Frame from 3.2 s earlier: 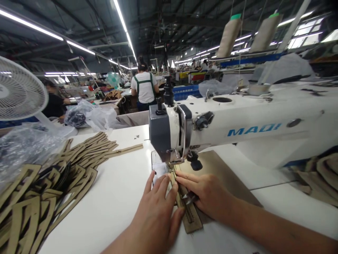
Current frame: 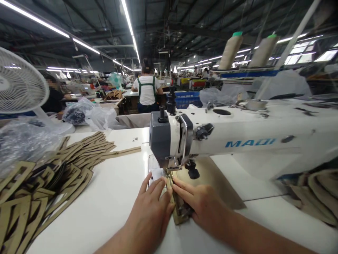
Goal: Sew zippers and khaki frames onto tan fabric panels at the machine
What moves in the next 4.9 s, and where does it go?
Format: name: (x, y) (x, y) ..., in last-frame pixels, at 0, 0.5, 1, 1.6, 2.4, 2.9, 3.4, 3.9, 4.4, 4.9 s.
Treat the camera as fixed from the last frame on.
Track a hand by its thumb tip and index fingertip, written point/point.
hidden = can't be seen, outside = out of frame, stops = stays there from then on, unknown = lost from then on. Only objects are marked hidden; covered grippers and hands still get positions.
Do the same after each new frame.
tan fabric panel with khaki zipper frame: (202, 183) outside hidden hidden hidden hidden hidden hidden hidden hidden
left hand: (172, 203)/(176, 193) outside unknown

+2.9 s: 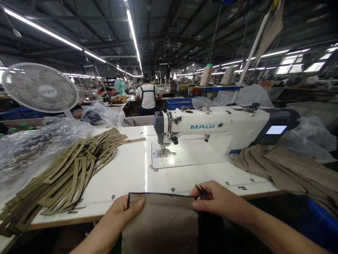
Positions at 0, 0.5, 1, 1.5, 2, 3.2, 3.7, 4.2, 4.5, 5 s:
tan fabric panel with khaki zipper frame: (161, 226) (174, 231) (173, 229) (172, 228) (175, 231) (176, 216) (187, 202) (204, 179) (201, 178) (200, 178)
metal thread snips: (203, 193) (202, 204) (198, 209) (196, 205) (193, 201) (213, 191) (202, 184) (194, 179) (190, 176) (186, 180)
left hand: (147, 200)/(156, 201) (158, 215)/(154, 188) (174, 199)/(172, 210) (176, 199)/(172, 208) (172, 195)/(168, 212) (145, 199)/(147, 207) (170, 168)/(180, 176) (177, 167)/(179, 160) (166, 172)/(177, 167) (169, 174)/(176, 167)
right hand: (190, 209)/(190, 205) (187, 209)/(189, 216) (184, 214)/(194, 219) (181, 211)/(188, 213) (177, 204)/(183, 207) (195, 190)/(199, 196) unknown

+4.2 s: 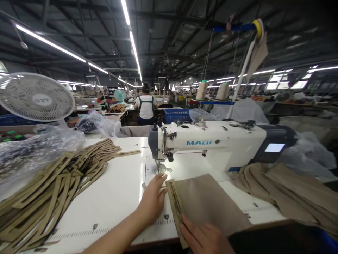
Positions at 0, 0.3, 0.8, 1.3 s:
metal thread snips: (192, 205) (188, 200) (183, 204) (185, 201)
left hand: (172, 188)/(175, 180) (161, 194)/(173, 187) (164, 196)/(172, 188) (165, 198)/(173, 190)
right hand: (185, 236)/(181, 230) (185, 204)/(175, 200) (183, 203)/(171, 199) (184, 200)/(172, 190)

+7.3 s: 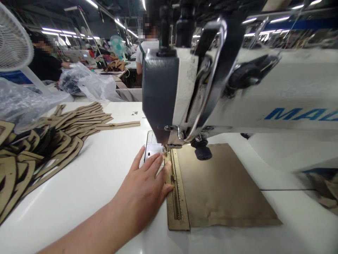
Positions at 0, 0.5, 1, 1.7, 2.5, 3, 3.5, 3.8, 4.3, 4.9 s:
tan fabric panel with khaki zipper frame: (214, 185) (217, 185) (217, 187) (215, 185) (211, 178) (216, 181) (221, 183) (216, 182) (216, 177) (212, 163)
metal thread snips: hidden hidden hidden (179, 202) (179, 192) (192, 226) (186, 209) (186, 228) (186, 235) (184, 204)
left hand: (174, 182)/(172, 166) (171, 185)/(172, 166) (169, 184)/(171, 171) (169, 181)/(174, 169) (166, 179)/(171, 171) (157, 215)/(174, 210) (167, 200)/(169, 203) (165, 210)/(175, 202) (165, 205)/(175, 201) (173, 187)/(176, 183)

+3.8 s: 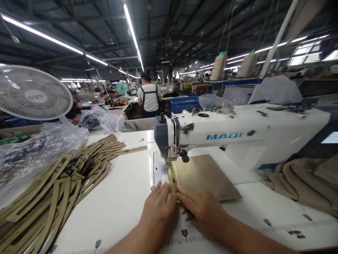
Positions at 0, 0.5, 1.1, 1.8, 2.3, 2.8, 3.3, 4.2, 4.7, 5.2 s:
tan fabric panel with khaki zipper frame: (201, 179) (200, 175) (197, 167) (198, 167) (196, 166) (195, 167) (198, 164) (197, 168) (196, 167) (193, 160)
metal thread snips: (187, 214) (187, 214) (184, 197) hidden hidden (188, 186) (181, 166) (187, 199) (183, 197) (180, 183)
left hand: (172, 199)/(178, 195) (171, 194)/(178, 195) (175, 182)/(177, 183) (172, 182)/(174, 186) (172, 182)/(175, 186) (171, 189)/(177, 184) (169, 174)/(168, 176) (170, 191)/(175, 184) (172, 185)/(175, 185) (169, 172)/(172, 174)
right hand: (192, 208)/(176, 196) (186, 202)/(175, 194) (184, 187)/(172, 184) (178, 170)/(176, 171) (177, 167)/(176, 169) (181, 187)/(176, 176) (177, 168)/(182, 176) (185, 192)/(174, 186) (185, 191)/(174, 186) (182, 180)/(173, 177)

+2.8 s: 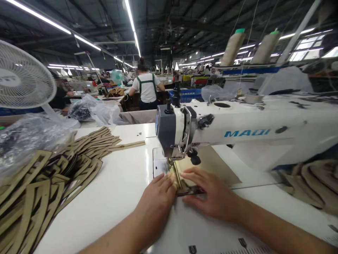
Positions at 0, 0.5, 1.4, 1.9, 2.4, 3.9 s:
tan fabric panel with khaki zipper frame: (203, 168) (207, 165) (205, 169) (203, 168) (199, 160) (194, 159)
metal thread snips: (194, 190) (186, 166) (193, 206) (188, 202) (184, 185) (179, 176)
left hand: (175, 194)/(181, 188) (172, 176)/(171, 178) (173, 197)/(179, 188) (176, 190)/(179, 189) (172, 174)/(175, 176) (169, 173)/(173, 175)
right hand: (186, 191)/(180, 178) (182, 169)/(187, 178) (191, 198)/(177, 190) (190, 195)/(177, 188) (187, 182)/(175, 178) (184, 173)/(173, 170)

